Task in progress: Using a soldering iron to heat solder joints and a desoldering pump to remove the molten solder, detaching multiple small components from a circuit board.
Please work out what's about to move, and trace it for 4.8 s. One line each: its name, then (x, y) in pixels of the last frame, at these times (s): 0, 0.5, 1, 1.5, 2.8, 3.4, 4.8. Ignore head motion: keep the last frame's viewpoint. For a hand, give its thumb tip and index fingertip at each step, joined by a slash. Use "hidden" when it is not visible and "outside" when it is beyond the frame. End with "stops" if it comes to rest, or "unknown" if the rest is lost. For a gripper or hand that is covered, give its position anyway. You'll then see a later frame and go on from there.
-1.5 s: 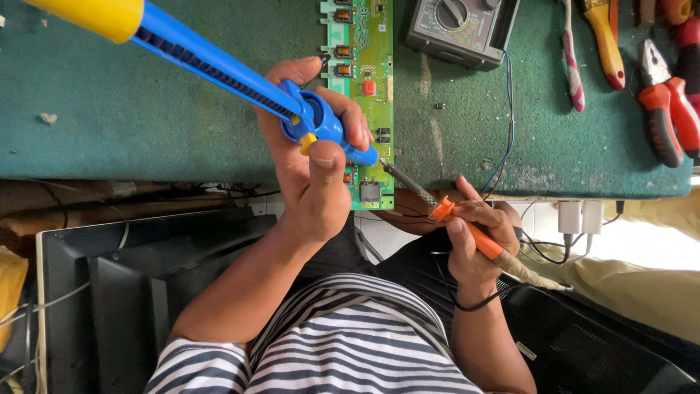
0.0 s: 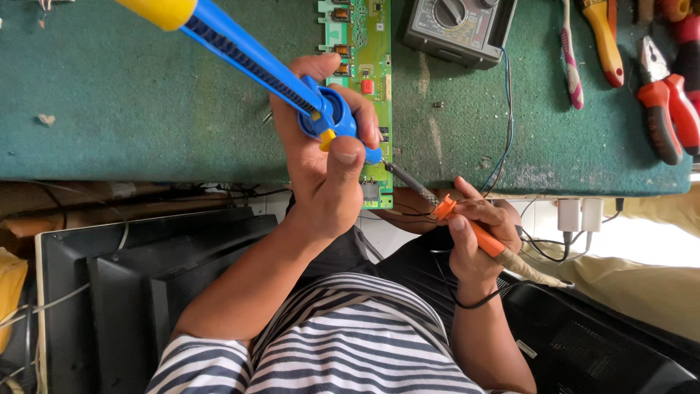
blue and yellow desoldering pump: (323, 115) (330, 112) (358, 122) (362, 206) (222, 107) stops
orange-handled soldering iron: (452, 214) (452, 214) (452, 214) (528, 226) (454, 207) stops
left hand: (350, 146)/(337, 73) (358, 144)/(344, 71) (398, 151)/(375, 97) (388, 255)/(383, 200) (222, 104)/(251, 101) (224, 110)/(254, 106) (226, 110)/(254, 107)
right hand: (460, 218)/(461, 214) (460, 216)/(462, 213) (460, 216)/(461, 214) (559, 247)/(547, 237) (465, 213)/(472, 210) stops

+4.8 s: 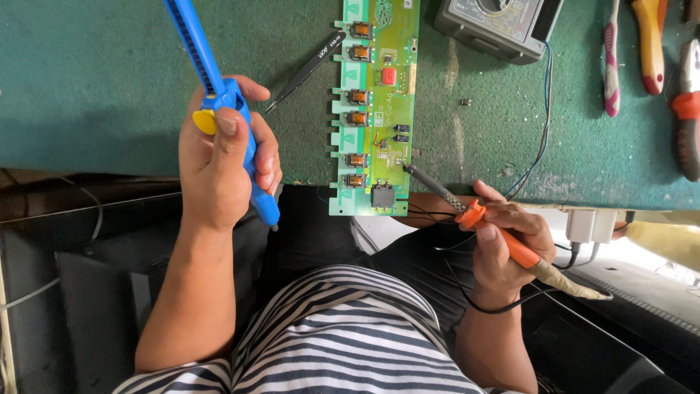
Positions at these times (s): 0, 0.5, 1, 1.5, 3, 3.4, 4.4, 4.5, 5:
blue and yellow desoldering pump: (222, 103) (222, 102) (223, 102) (223, 102) (223, 102) (222, 102) (233, 172) (218, 201) (333, 147)
orange-handled soldering iron: (476, 218) (474, 216) (476, 219) (475, 217) (475, 217) (482, 216) (506, 234) (497, 223) (477, 218)
small gray rubber nozzle sleeve: (275, 228) (274, 228) (274, 229) (274, 230) (274, 230) (274, 232) (313, 273) hidden hidden
left hand: (230, 111)/(259, 100) (229, 111)/(260, 100) (232, 111)/(261, 100) (231, 111)/(260, 100) (227, 112)/(262, 102) (225, 113)/(262, 101) (210, 204)/(266, 149) (159, 289)/(257, 168) (338, 242)/(355, 83)
right hand: (488, 228)/(492, 223) (486, 227)/(492, 222) (489, 229)/(493, 224) (489, 227)/(494, 221) (488, 228)/(492, 223) (498, 227)/(502, 222) (521, 241)/(527, 242) (509, 235)/(516, 230) (486, 220)/(489, 221)

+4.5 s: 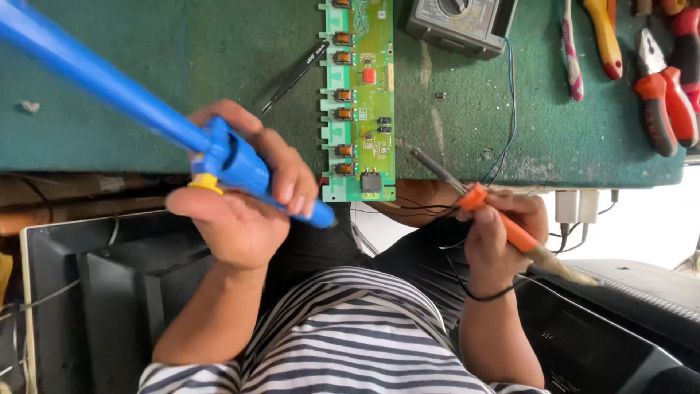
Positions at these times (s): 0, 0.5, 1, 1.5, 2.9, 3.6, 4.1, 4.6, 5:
blue and yellow desoldering pump: (221, 151) (304, 96) (336, 88) (351, 88) (356, 246) (189, 109) (213, 106) (176, 82) (179, 81)
orange-handled soldering iron: (477, 200) (459, 198) (458, 197) (459, 196) (500, 259) (471, 219) (494, 197) (467, 196) (454, 198)
small gray rubber nozzle sleeve: hidden hidden hidden hidden (309, 236) (344, 210) (339, 235) (298, 189) (295, 181)
left hand: (176, 205)/(252, 134) (306, 155)/(323, 56) (350, 130)/(354, 48) (369, 125)/(370, 51) (441, 336)/(440, 264) (115, 109)/(202, 89) (173, 89)/(235, 93) (192, 76)/(204, 72) (197, 79)/(207, 71)
right hand: (488, 209)/(495, 206) (467, 198)/(471, 200) (467, 197)/(470, 201) (468, 197)/(469, 199) (546, 318)/(539, 267) (420, 252)/(458, 250) (501, 241)/(483, 210) (474, 209)/(488, 203) (460, 208)/(471, 202)

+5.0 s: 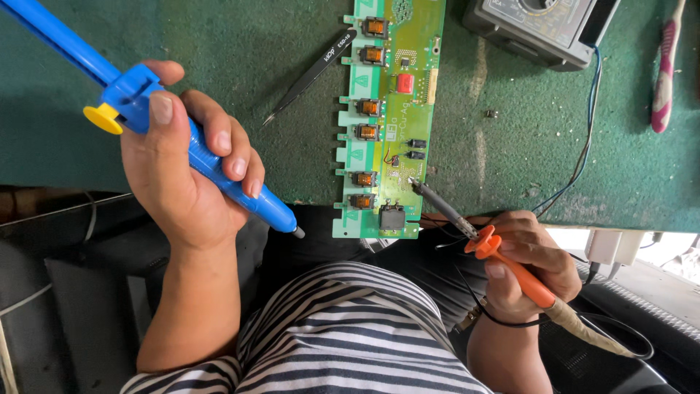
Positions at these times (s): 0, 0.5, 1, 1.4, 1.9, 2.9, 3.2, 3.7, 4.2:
blue and yellow desoldering pump: (136, 98) (135, 98) (137, 98) (136, 96) (138, 179) (416, 192) (437, 206) (337, 248) (336, 285)
orange-handled soldering iron: (488, 245) (503, 251) (495, 252) (493, 251) (496, 250) (497, 249) (497, 249) (575, 268) (521, 368)
small gray rubber nozzle sleeve: (299, 233) (299, 233) (302, 231) (302, 230) (407, 207) hidden hidden hidden (291, 272)
left hand: (162, 100)/(179, 77) (160, 97)/(181, 79) (160, 97)/(181, 76) (159, 95)/(178, 78) (142, 289)/(216, 100) (421, 290)/(414, 119) (464, 293)/(439, 140) outside/(341, 150) (455, 384)/(438, 314)
right hand: (494, 262)/(507, 253) (514, 267)/(523, 259) (503, 268)/(516, 262) (503, 266)/(513, 260) (507, 267)/(517, 258) (505, 260)/(512, 253) (504, 259)/(512, 254) (609, 306)/(595, 279) outside/(545, 372)

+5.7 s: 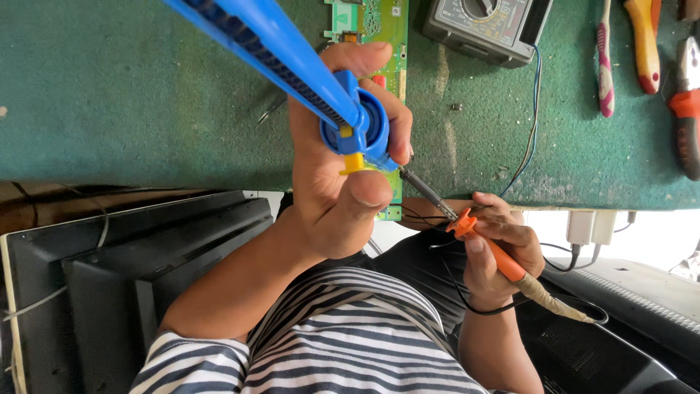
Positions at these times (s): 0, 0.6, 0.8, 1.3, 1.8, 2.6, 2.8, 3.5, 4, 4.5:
blue and yellow desoldering pump: (352, 120) (368, 118) (372, 118) (386, 125) (302, 132) (414, 288) (323, 171) outside outside outside
orange-handled soldering iron: (466, 227) (466, 227) (467, 227) (467, 226) (528, 230) (599, 276) outside outside outside outside
left hand: (373, 193)/(378, 63) (392, 185)/(390, 65) (398, 181)/(391, 69) (420, 187)/(409, 78) (337, 207)/(316, 86) (425, 360)/(412, 267) (320, 239)/(322, 140) outside outside outside
right hand: (477, 237)/(484, 233) (478, 236)/(483, 234) (478, 236)/(484, 235) (477, 235)/(483, 232) (557, 262)/(547, 241) (630, 316)/(615, 284) outside outside outside outside

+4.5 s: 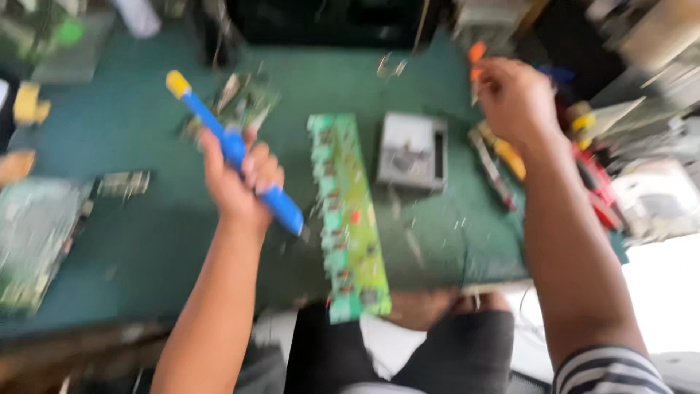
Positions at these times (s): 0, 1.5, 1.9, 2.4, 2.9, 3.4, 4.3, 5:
blue and yellow desoldering pump: (232, 149) (237, 325) (262, 331) (270, 336) (270, 339) (275, 375) (248, 344) (256, 347)
small gray rubber nozzle sleeve: hidden hidden (379, 377) (381, 373) (383, 373) (395, 365) (400, 358) (392, 371)
left hand: (204, 136)/(253, 136) (199, 335)/(248, 306) (268, 326)/(277, 314) (280, 329)/(282, 323) (278, 331)/(286, 330) (284, 382)/(279, 359) (249, 338)/(259, 326) (275, 337)/(273, 327)
right hand: (488, 85)/(476, 68) outside/(371, 387) (387, 375)/(368, 367) (382, 372)/(373, 368) (386, 370)/(380, 369) (399, 362)/(393, 363) (402, 365)/(406, 351) (394, 378)/(393, 367)

